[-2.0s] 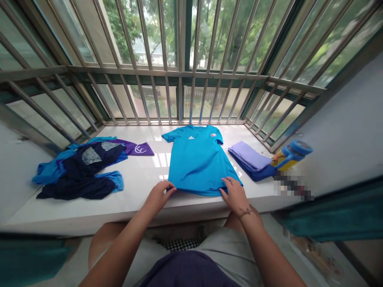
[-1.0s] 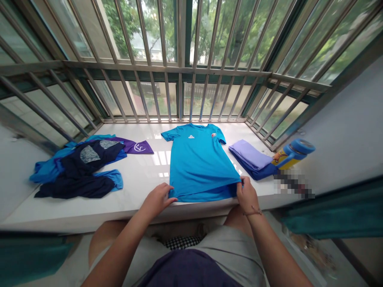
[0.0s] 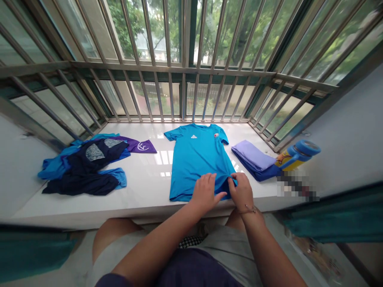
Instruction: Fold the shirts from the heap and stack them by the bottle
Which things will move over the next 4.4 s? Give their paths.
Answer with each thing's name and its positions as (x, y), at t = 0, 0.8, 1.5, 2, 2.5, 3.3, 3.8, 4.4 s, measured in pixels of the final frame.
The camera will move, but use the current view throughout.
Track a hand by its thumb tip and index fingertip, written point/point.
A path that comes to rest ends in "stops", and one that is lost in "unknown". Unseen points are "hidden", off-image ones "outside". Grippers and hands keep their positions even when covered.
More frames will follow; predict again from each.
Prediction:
turquoise T-shirt with white print: (199, 159) (200, 160) (197, 161) (194, 167) (192, 190) (187, 188) (189, 190) (190, 189)
left hand: (222, 191)/(216, 175) (162, 185)/(165, 177) (145, 188)/(146, 178) (137, 196)/(143, 188) (150, 224)/(152, 219) (153, 177)/(143, 171) (196, 175)/(195, 165) (196, 173)/(194, 163)
right hand: (230, 177)/(230, 178) (230, 181)/(232, 177) (254, 183)/(253, 177) (250, 199)/(243, 191) unknown

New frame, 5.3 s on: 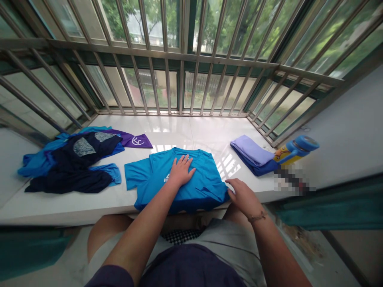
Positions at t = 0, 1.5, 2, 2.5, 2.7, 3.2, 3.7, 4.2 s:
left hand: (195, 168)/(193, 158) (211, 162)/(214, 156) (212, 163)/(216, 164) (214, 166)/(219, 159) (215, 167)/(219, 165) (217, 171)/(220, 161) (209, 158)/(214, 154) (207, 157)/(210, 153)
right hand: (228, 188)/(224, 183) (233, 194)/(228, 190) (233, 195)/(227, 191) (233, 196)/(227, 191) (229, 198)/(224, 189) (225, 200)/(223, 197) (213, 173)/(212, 163) (207, 161)/(210, 154)

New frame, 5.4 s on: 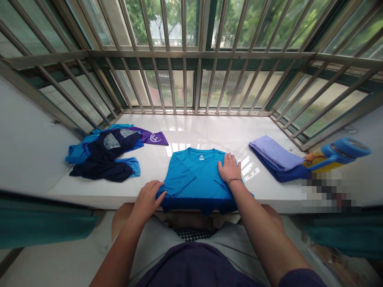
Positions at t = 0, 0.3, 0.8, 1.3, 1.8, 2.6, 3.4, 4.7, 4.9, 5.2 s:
turquoise T-shirt with white print: (197, 182) (197, 181) (198, 181) (197, 181) (199, 179) (201, 180) (199, 168) (198, 181) (198, 181) (197, 173)
left hand: (165, 192)/(165, 184) (159, 192)/(163, 189) (153, 189)/(158, 186) (171, 176)/(175, 170) (175, 162)/(178, 155) (172, 155)/(169, 155) (170, 131)/(164, 134) (172, 155)/(173, 150) (172, 156)/(172, 152) (172, 142)/(170, 140)
right hand: (219, 161)/(226, 154) (219, 161)/(226, 154) (219, 161)/(226, 154) (219, 161)/(226, 154) (219, 161)/(226, 154) (232, 159)/(232, 157) (236, 136)/(236, 136) (229, 158)/(228, 152) (226, 158)/(224, 154) (228, 144)/(227, 142)

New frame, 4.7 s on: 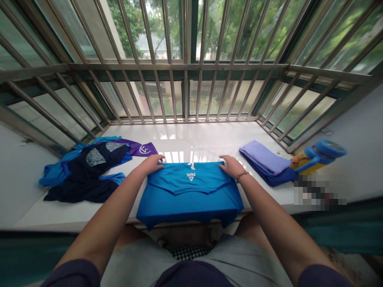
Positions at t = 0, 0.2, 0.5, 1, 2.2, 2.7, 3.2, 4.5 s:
left hand: (163, 167)/(164, 161) (163, 168)/(162, 163) (162, 153)/(160, 151) (147, 193)/(149, 192) (146, 206)/(152, 202) (160, 179)/(157, 179) (161, 168)/(160, 162) (153, 195)/(154, 185)
right hand: (221, 165)/(220, 159) (218, 166)/(216, 162) (219, 151)/(218, 150) (229, 198)/(222, 198) (242, 205)/(233, 201) (225, 173)/(227, 175) (226, 169)/(230, 166) (238, 217)/(235, 206)

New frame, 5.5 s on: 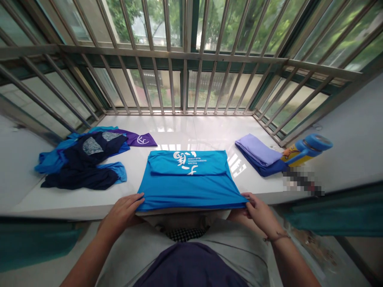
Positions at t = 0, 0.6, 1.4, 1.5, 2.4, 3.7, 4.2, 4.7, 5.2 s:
turquoise T-shirt with white print: (190, 180) (190, 171) (190, 169) (191, 169) (193, 170) (193, 172) (206, 174) (194, 175) (188, 176)
left hand: (134, 206)/(145, 201) (146, 164)/(143, 170) (159, 164)/(156, 163) (160, 161)/(155, 161) (146, 186)/(149, 185) (153, 181)/(153, 182) (149, 174)/(150, 175) (169, 160)/(174, 166) (168, 160)/(168, 158)

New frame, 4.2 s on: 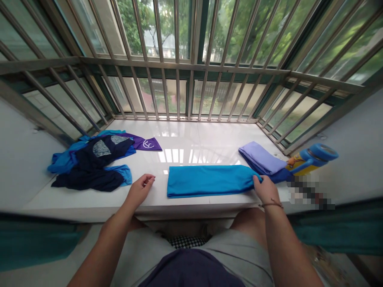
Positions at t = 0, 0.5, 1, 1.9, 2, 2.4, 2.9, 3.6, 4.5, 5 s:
turquoise T-shirt with white print: (209, 180) (198, 180) (192, 182) (192, 182) (193, 183) (191, 188) (232, 173) (265, 156) stops
left hand: (155, 178)/(154, 179) (174, 164)/(178, 171) (173, 165)/(173, 163) (170, 167)/(171, 163) (167, 166)/(169, 163) (164, 166)/(169, 166) (165, 166)/(169, 168) (169, 167)/(172, 172) (130, 179)/(121, 172) (75, 175)/(71, 180)
right hand: (252, 175)/(254, 178) (183, 179)/(180, 172) (168, 208)/(167, 200) (169, 211)/(170, 187) (169, 211)/(169, 190) (173, 203)/(174, 206) (250, 144)/(251, 150) (239, 151)/(238, 149) (207, 189)/(205, 180) (207, 188)/(205, 180)

